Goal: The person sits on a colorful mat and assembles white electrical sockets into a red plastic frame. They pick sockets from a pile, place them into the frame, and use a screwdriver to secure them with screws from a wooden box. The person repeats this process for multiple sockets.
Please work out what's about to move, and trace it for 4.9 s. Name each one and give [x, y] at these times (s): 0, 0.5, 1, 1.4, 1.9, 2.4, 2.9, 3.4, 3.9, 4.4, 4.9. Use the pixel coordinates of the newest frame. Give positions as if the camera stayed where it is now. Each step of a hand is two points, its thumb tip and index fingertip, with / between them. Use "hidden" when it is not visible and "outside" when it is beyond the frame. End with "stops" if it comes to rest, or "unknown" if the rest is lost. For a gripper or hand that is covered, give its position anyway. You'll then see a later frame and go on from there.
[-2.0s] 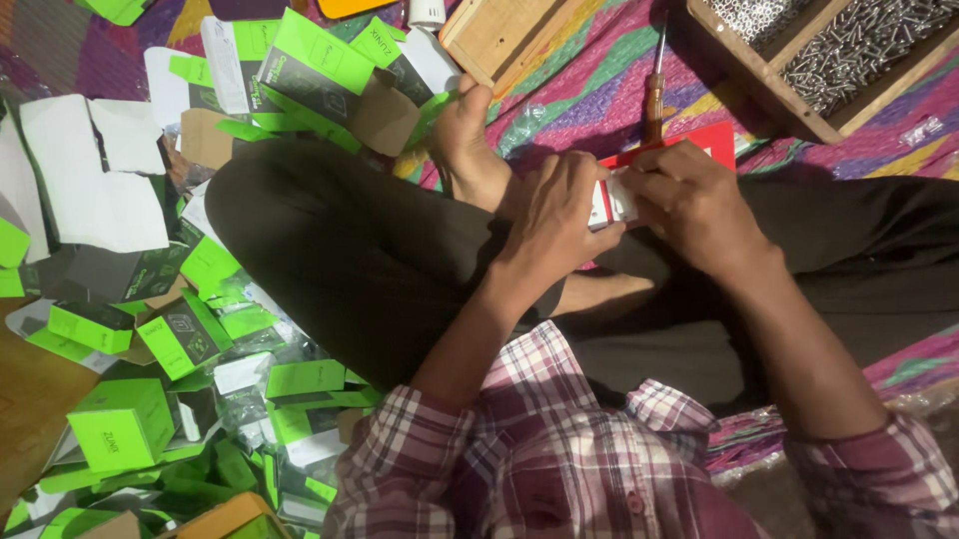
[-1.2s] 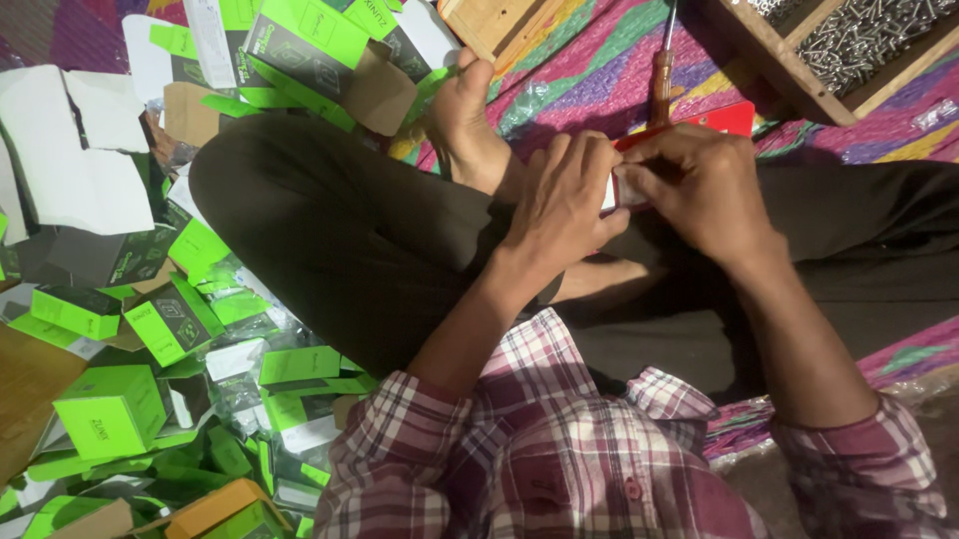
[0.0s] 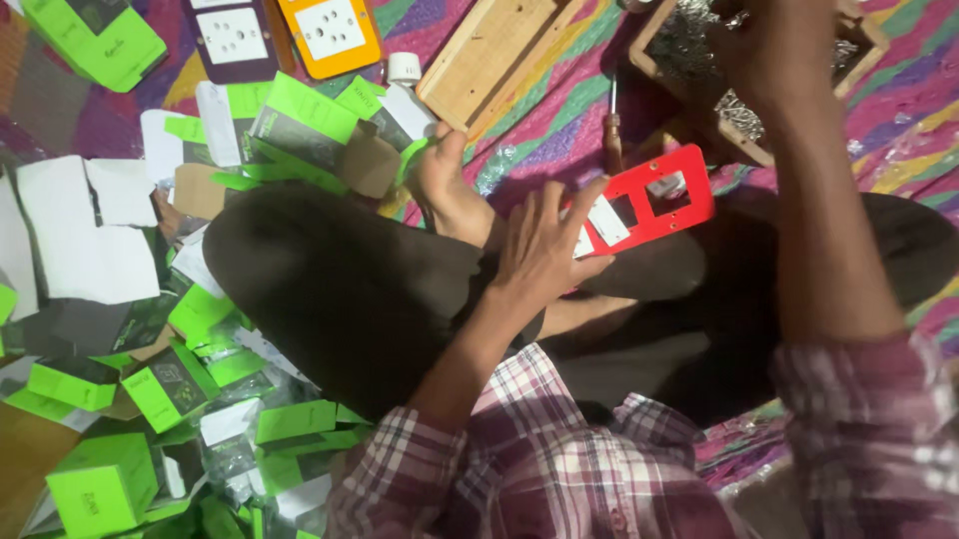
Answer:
red plastic frame with white socket and switch: [632, 208] [571, 123] [572, 129] [580, 133] [575, 130] [573, 132] [580, 136] [562, 130] [556, 127] [561, 131] [570, 130]
left hand: [602, 264]/[597, 178] [543, 169]/[560, 161] [532, 164]/[574, 163] [540, 172]/[577, 169] [534, 165]/[577, 164] [533, 165]/[577, 165] [536, 167]/[583, 172] [510, 161]/[571, 161] [498, 157]/[566, 160] [505, 164]/[570, 161] [514, 164]/[579, 156]
right hand: [706, 26]/[708, 8] [716, 43]/[707, 31] [594, 174]/[593, 159] [599, 177]/[596, 162] [596, 173]/[598, 160] [597, 176]/[596, 158] [597, 180]/[600, 165] [599, 203]/[604, 144] [643, 192]/[594, 175] [648, 197]/[592, 157] [683, 165]/[613, 133]

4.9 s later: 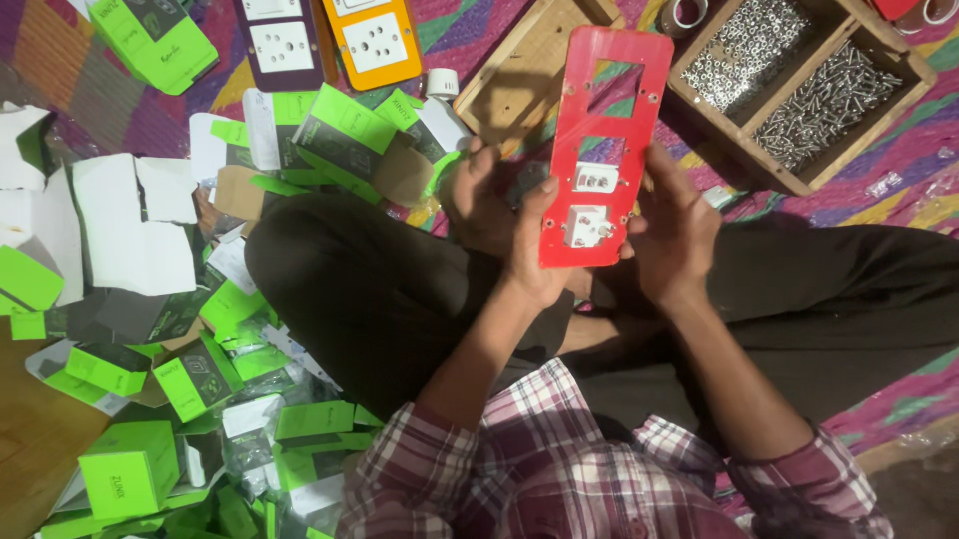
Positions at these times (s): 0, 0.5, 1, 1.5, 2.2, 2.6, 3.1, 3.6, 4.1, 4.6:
red plastic frame with white socket and switch: [602, 148] [582, 140] [589, 161] [588, 141] [596, 142] [588, 156] [590, 174] [603, 186] [587, 178] [585, 168]
left hand: [546, 179]/[610, 174] [545, 176]/[585, 168] [546, 180]/[585, 181] [547, 155]/[593, 158] [565, 158]/[600, 161] [560, 178]/[590, 175] [530, 172]/[614, 184] [537, 178]/[621, 201] [526, 181]/[610, 195] [529, 184]/[594, 190]
right hand: [715, 188]/[645, 153] [664, 182]/[655, 163] [606, 188]/[618, 188] [608, 159]/[609, 151] [621, 162]/[614, 166] [607, 175]/[612, 177] [617, 185]/[605, 188] [629, 211]/[613, 221] [725, 202]/[703, 216] [794, 124]/[801, 110]

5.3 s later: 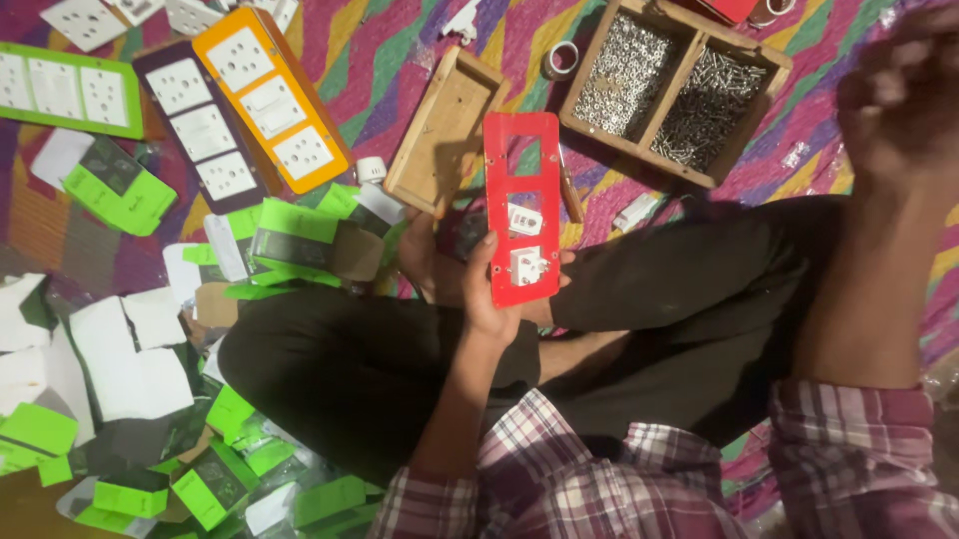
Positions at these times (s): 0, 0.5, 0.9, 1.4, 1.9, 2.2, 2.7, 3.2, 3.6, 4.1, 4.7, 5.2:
red plastic frame with white socket and switch: [523, 208] [532, 208] [535, 203] [532, 201] [575, 202] [582, 214] [596, 217] [599, 220] [598, 217] [524, 196] [506, 179] [514, 182]
left hand: [484, 235]/[537, 223] [494, 236]/[545, 229] [504, 233]/[541, 218] [495, 230]/[544, 214] [566, 255]/[535, 211] [579, 266]/[550, 225] [583, 266]/[560, 228] [588, 280]/[566, 231] [591, 269]/[554, 220] [498, 232]/[518, 220] [491, 207]/[505, 187] [492, 214]/[511, 198]
right hand: [879, 39]/[859, 41] [690, 131]/[677, 113] [686, 135]/[689, 103] [698, 103]/[695, 94] [683, 136]/[685, 131] [609, 233]/[603, 222] [584, 229]/[582, 217] [577, 228]/[577, 215] [669, 165]/[681, 155] [597, 134]/[602, 123] [596, 95]/[598, 82] [535, 189]/[534, 179]

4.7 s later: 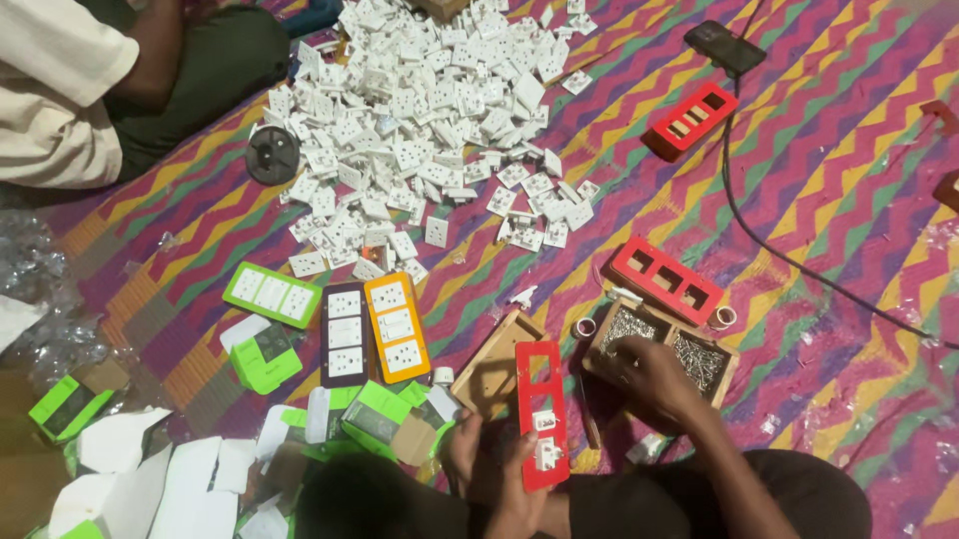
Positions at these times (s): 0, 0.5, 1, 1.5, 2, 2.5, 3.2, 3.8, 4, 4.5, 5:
red plastic frame with white socket and switch: [541, 415] [548, 417] [549, 420] [545, 421] [542, 419] [544, 420] [545, 424] [543, 428] [541, 427] [542, 424] [507, 420]
left hand: [526, 436]/[539, 423] [526, 443]/[543, 433] [529, 439]/[549, 430] [525, 440]/[543, 432] [523, 438]/[542, 429] [523, 436]/[543, 429] [522, 439]/[554, 438] [511, 446]/[551, 439] [506, 448]/[544, 439] [507, 449]/[550, 443] [480, 452]/[502, 429]
right hand: [614, 364]/[615, 356] [565, 424]/[564, 417] [566, 429]/[564, 418] [565, 430]/[566, 423] [563, 429]/[562, 423] [564, 429]/[565, 423] [570, 440]/[568, 434] [585, 458]/[583, 451] [592, 457]/[575, 440] [607, 452]/[575, 427] [571, 485]/[539, 443]

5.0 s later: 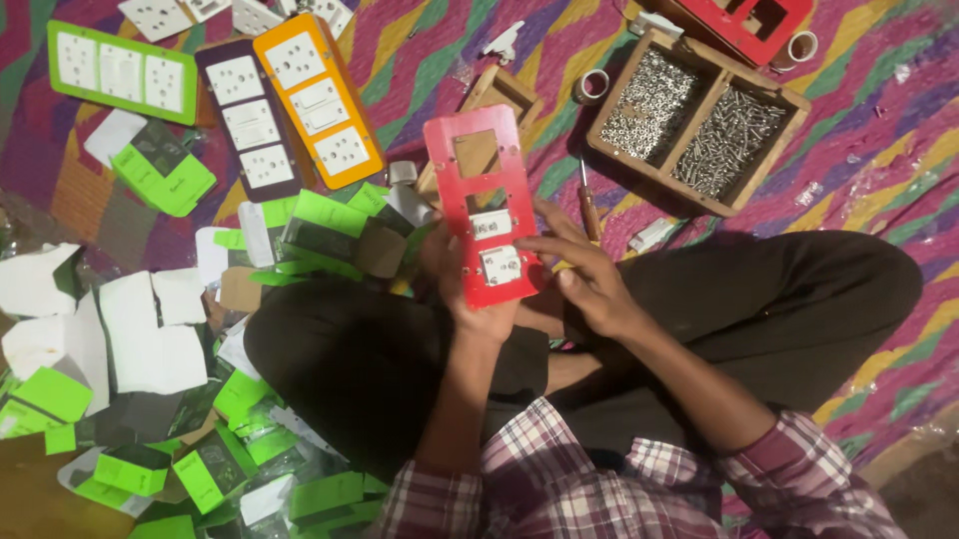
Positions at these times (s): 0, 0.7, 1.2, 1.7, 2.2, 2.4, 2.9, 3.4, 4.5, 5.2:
red plastic frame with white socket and switch: [485, 207] [521, 198] [584, 208] [591, 215] [594, 211] [572, 197] [546, 195] [566, 202] [563, 198] [574, 206]
left hand: [456, 245]/[480, 217] [544, 244]/[515, 201] [577, 264]/[565, 224] [580, 268]/[575, 230] [585, 264]/[582, 238] [574, 253]/[558, 235] [517, 234]/[519, 225] [539, 237]/[543, 234] [551, 236]/[548, 242] [560, 241]/[554, 252]
right hand: [564, 276]/[526, 230] [685, 180]/[690, 160] [734, 142]/[737, 135] [599, 255]/[595, 246] [610, 240]/[629, 226] [672, 131]/[674, 116] [648, 127]/[652, 124] [586, 212]/[588, 206] [563, 233]/[564, 218] [583, 220]/[582, 204]

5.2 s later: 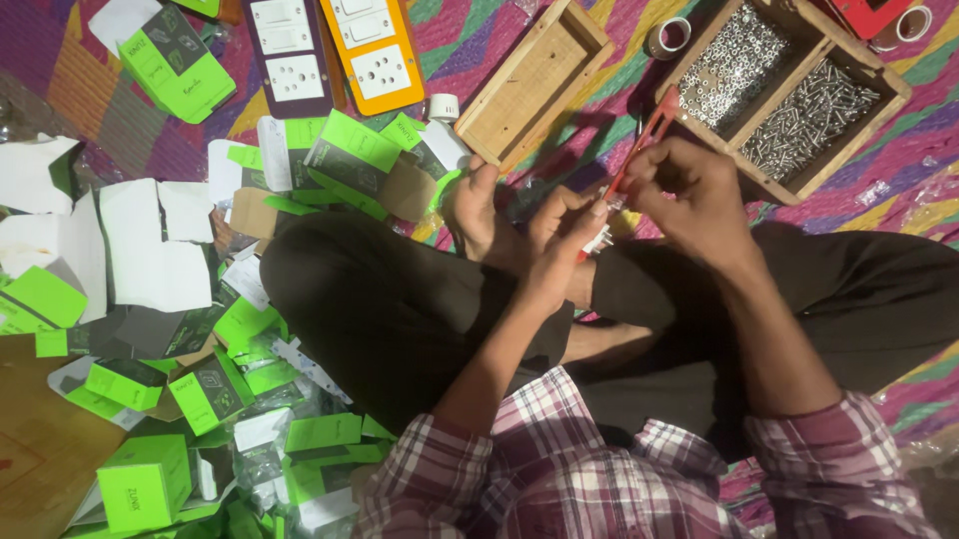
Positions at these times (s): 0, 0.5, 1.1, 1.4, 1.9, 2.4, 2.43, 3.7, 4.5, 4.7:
red plastic frame with white socket and switch: [623, 171] [625, 173] [606, 156] [610, 163] [608, 165] [612, 162] [611, 164] [580, 166] [595, 172] [618, 172]
small white switch module: [702, 212] [702, 212] [702, 212] [702, 212] [702, 212] [702, 212] [702, 212] [702, 212] [684, 221] hidden
left hand: [600, 207]/[592, 218] [600, 205]/[592, 216] [580, 195]/[578, 180] [590, 207]/[584, 194] [588, 214]/[583, 201] [591, 209]/[583, 196] [588, 208]/[581, 195] [566, 208]/[566, 206] [607, 234]/[594, 171] [604, 243]/[611, 200]
right hand: [630, 187]/[632, 170] [634, 182]/[630, 171] [598, 202]/[606, 168] [612, 179]/[610, 178] [615, 183]/[609, 186] [614, 182]/[610, 179] [611, 185]/[607, 179] [580, 206]/[582, 178] [689, 230]/[687, 208] [667, 227]/[687, 218]

